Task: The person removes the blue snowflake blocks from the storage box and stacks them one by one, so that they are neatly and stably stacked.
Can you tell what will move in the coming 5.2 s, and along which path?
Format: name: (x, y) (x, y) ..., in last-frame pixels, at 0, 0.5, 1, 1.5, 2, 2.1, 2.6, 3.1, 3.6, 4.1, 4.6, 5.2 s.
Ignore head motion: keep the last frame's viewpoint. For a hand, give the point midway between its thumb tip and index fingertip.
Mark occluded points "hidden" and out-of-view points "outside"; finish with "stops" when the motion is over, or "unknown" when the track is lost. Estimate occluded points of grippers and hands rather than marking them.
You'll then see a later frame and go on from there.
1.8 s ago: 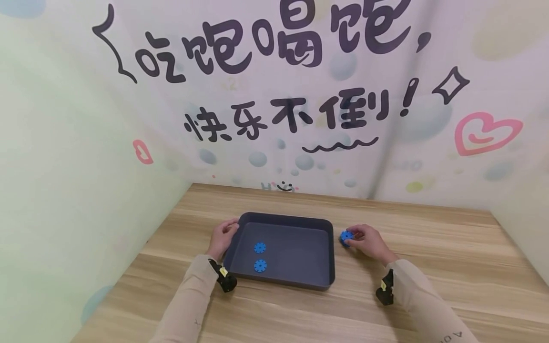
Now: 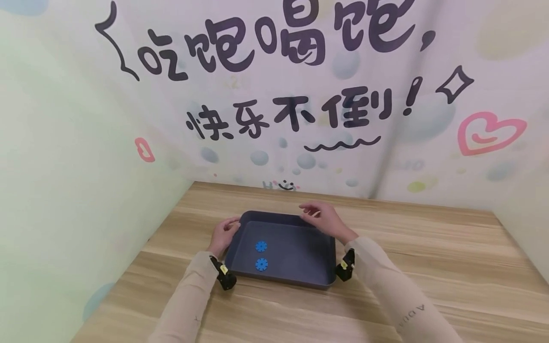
blue snowflake block: (262, 246) (262, 246) (262, 246) (262, 246) (263, 246) (265, 245) (280, 242) (283, 244) (285, 244) (286, 245) (286, 245) (286, 235)
right hand: (299, 211) (278, 212) (268, 225) (262, 240) (261, 245) (263, 245) (278, 242) (282, 244) (283, 244) (284, 245) (284, 245) (284, 236)

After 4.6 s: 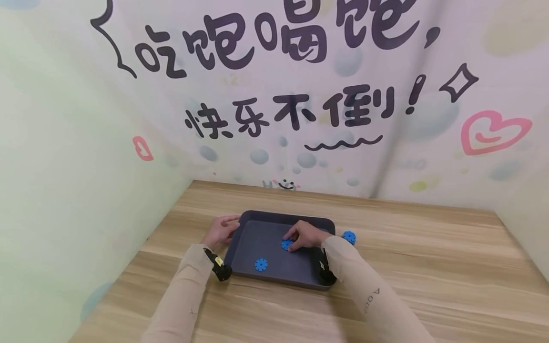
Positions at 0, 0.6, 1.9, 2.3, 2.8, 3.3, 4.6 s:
blue snowflake block: (287, 245) (286, 235) (344, 230) (349, 233) stops
right hand: (284, 245) (284, 237) (342, 230) (347, 232) (347, 234) (348, 235) (280, 224)

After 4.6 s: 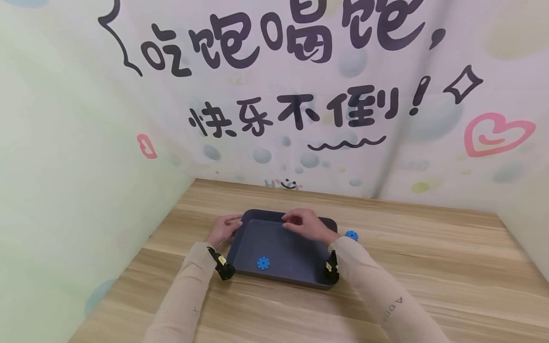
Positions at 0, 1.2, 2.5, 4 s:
blue snowflake block: (263, 263) (263, 263) (271, 251) (276, 245)
right hand: (282, 223) (265, 257) (271, 251) (275, 244)

